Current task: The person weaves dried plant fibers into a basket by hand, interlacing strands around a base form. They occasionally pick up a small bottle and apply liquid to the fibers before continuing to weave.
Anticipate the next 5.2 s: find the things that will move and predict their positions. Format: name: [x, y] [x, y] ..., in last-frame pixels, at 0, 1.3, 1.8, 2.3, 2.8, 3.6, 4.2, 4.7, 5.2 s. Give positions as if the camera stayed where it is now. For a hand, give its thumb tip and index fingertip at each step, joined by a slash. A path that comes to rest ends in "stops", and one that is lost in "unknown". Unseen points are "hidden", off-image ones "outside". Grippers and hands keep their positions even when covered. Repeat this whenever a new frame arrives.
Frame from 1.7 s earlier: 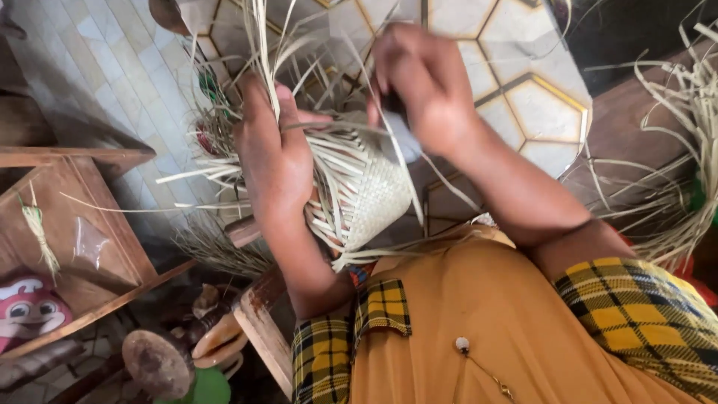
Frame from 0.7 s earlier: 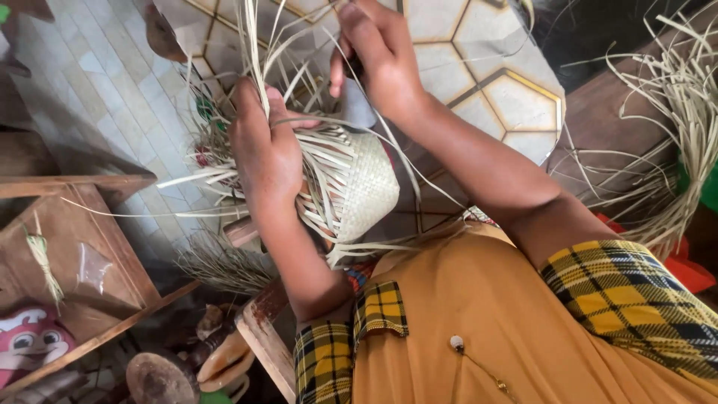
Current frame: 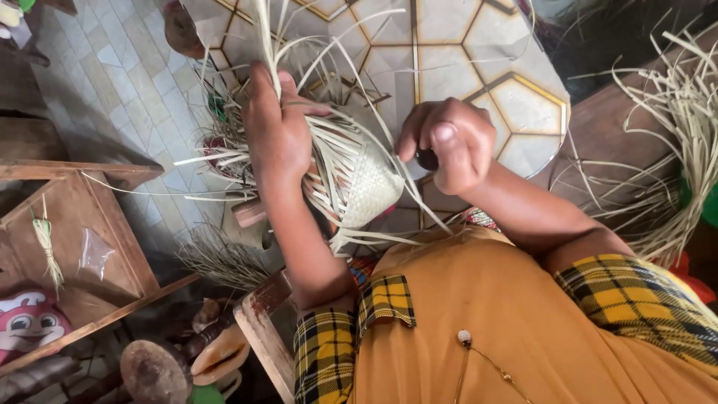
partly woven straw basket on a wooden form: [350, 174] [343, 177] [349, 178] [338, 177] [336, 176] [338, 172] [342, 174] [343, 180] [335, 181]
small brown bottle with white cap: [424, 159] [426, 192] [495, 177] [370, 272] [346, 271] [355, 250] [382, 181] [387, 160] [378, 237]
left hand: [278, 86]/[283, 75] [279, 82]/[284, 83] [278, 87]/[264, 65] [276, 90]/[264, 62] [279, 96]/[257, 58] [274, 91]/[278, 85] [281, 80]/[269, 66] [280, 83]/[265, 70] [273, 90]/[278, 89]
right hand: [446, 123]/[426, 144] [448, 162]/[433, 178] [502, 143]/[539, 180] [393, 299]/[381, 280] [383, 311]/[367, 286] [396, 290]/[384, 269] [431, 158]/[401, 170] [426, 106]/[401, 130] [421, 246]/[406, 240]

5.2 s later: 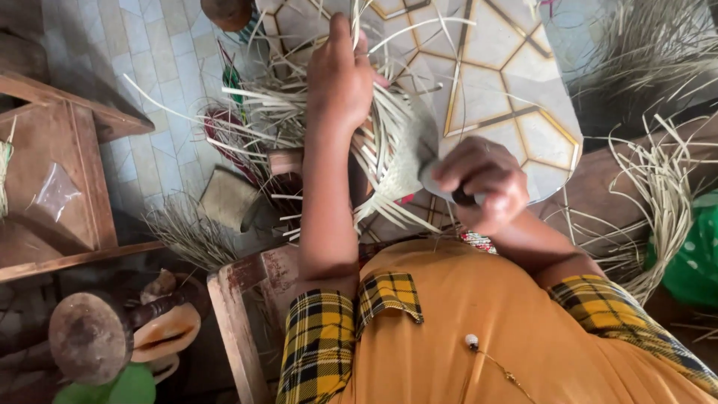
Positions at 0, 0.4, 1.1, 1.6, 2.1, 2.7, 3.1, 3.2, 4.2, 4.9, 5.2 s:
partly woven straw basket on a wooden form: [384, 144] [385, 145] [388, 145] [387, 140] [385, 141] [386, 142] [401, 153] [404, 156] [399, 138] [386, 139] [419, 141]
small brown bottle with white cap: [447, 183] [423, 196] [419, 207] [421, 178] [411, 187] [464, 110] [466, 64] [464, 64] [469, 75] stops
left hand: [358, 36]/[360, 38] [355, 48]/[358, 33] [353, 45]/[360, 24] [357, 39]/[359, 20] [360, 41]/[360, 27] [376, 23]/[371, 31] outside outside/[477, 6] [473, 154]/[453, 92] [474, 221]/[477, 166] [492, 237]/[504, 242]
right hand: [495, 193]/[470, 194] [469, 226]/[440, 214] [427, 229]/[426, 234] [436, 192]/[445, 196] [471, 222]/[444, 207] [576, 71]/[531, 85] [497, 43]/[486, 62] [489, 46]/[482, 63] [529, 250]/[525, 249] unknown

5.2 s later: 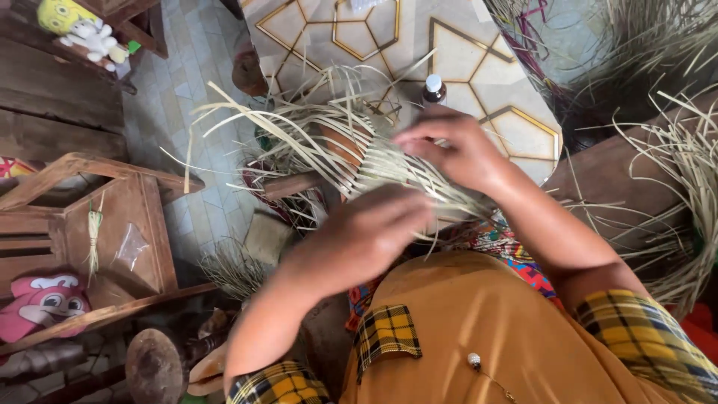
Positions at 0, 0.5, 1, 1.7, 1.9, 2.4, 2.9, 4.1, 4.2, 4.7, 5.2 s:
partly woven straw basket on a wooden form: [361, 155] [347, 152] [344, 170] [329, 175] [337, 170] [352, 170] [352, 170] [354, 154] [342, 152] [336, 157] [353, 162]
left hand: [417, 221]/[422, 223] [342, 145]/[353, 136] unknown
right hand: [407, 152]/[396, 144] [358, 154]/[354, 151] [350, 160]/[351, 157] [322, 225]/[314, 213] [311, 221]/[319, 215] [381, 203]/[374, 197] [398, 244]/[391, 227] [396, 116]/[359, 101] [387, 123]/[347, 98] [349, 145]/[323, 96] [356, 158]/[349, 121]

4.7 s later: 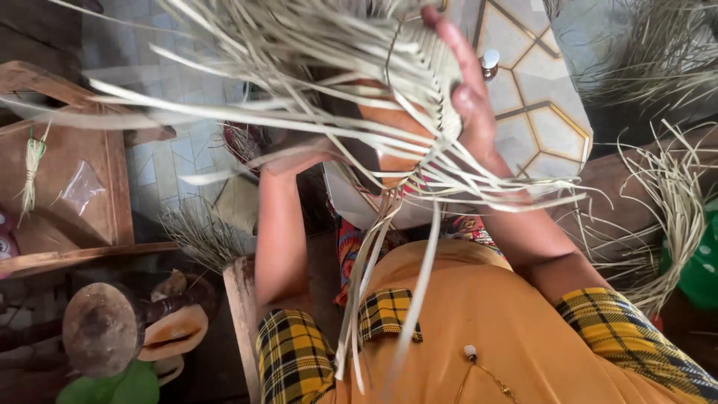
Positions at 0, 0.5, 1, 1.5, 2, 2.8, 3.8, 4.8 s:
partly woven straw basket on a wooden form: [402, 110] [396, 126] [402, 128] [401, 134] [403, 140] [397, 149] stops
left hand: [312, 119]/[336, 106] [341, 141]/[350, 126] [328, 134]/[348, 130] [308, 188]/[310, 186] [385, 218]/[365, 208] [465, 210]/[457, 168] [455, 210]/[457, 166] [449, 207]/[455, 167]
right hand: [467, 87]/[443, 24] [435, 113]/[427, 72] [443, 110]/[429, 76] [441, 170]/[426, 136] [462, 158]/[459, 150] [416, 106]/[414, 112] [434, 106]/[421, 115] [425, 95]/[427, 105]

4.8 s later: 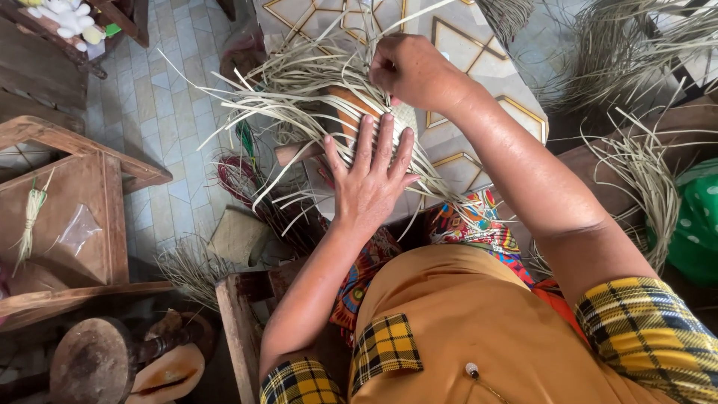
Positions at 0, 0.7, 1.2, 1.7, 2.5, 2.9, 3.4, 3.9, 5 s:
partly woven straw basket on a wooden form: [366, 126] [373, 128] [383, 120] [376, 126] [397, 119] [384, 128] [378, 134] [356, 136] [368, 130]
left hand: [417, 177]/[411, 130] [434, 185]/[414, 132] [425, 160]/[418, 125] [421, 177]/[417, 147] [399, 116]/[397, 137] [398, 124]/[399, 128] [249, 126]/[271, 131] [408, 141]/[370, 111] [390, 138]/[383, 140]
right hand: [378, 76]/[381, 83] [364, 91]/[370, 100] outside [382, 76]/[378, 98] [421, 139]/[405, 130] [400, 123]/[395, 117] [399, 122]/[395, 119] [389, 122]/[389, 122] [420, 171]/[412, 168]

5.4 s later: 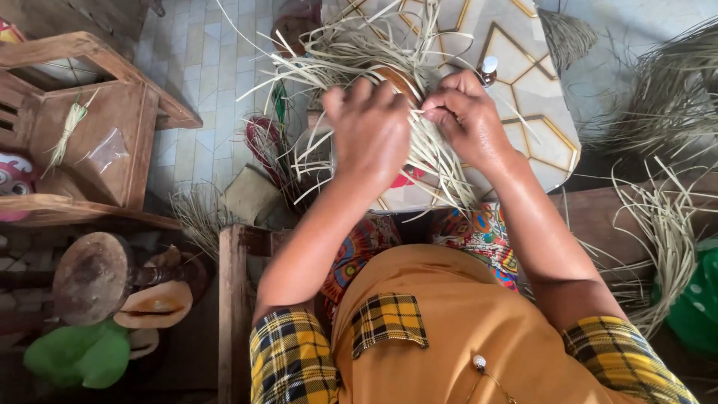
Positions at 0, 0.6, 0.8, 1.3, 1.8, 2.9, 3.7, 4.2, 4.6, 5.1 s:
partly woven straw basket on a wooden form: [397, 110] [380, 113] [371, 112] [375, 113] [383, 111] [383, 102] [382, 105] [391, 100] [379, 99] [386, 98]
left hand: [401, 111]/[392, 122] [296, 161]/[306, 135] [377, 152]/[369, 144] [384, 159]/[384, 154] [369, 152]/[356, 128] [372, 154]/[358, 123] [370, 154]/[359, 127] [372, 152]/[361, 144] [358, 158]/[358, 159] [362, 159]/[358, 146]
right hand: [423, 110]/[423, 104] [387, 133]/[386, 132] [379, 148]/[376, 143] [359, 102]/[322, 76] [385, 81]/[370, 98] [344, 51]/[343, 62] [366, 116]/[377, 123] outside/[357, 12] [372, 141]/[373, 142] [355, 132]/[356, 136]

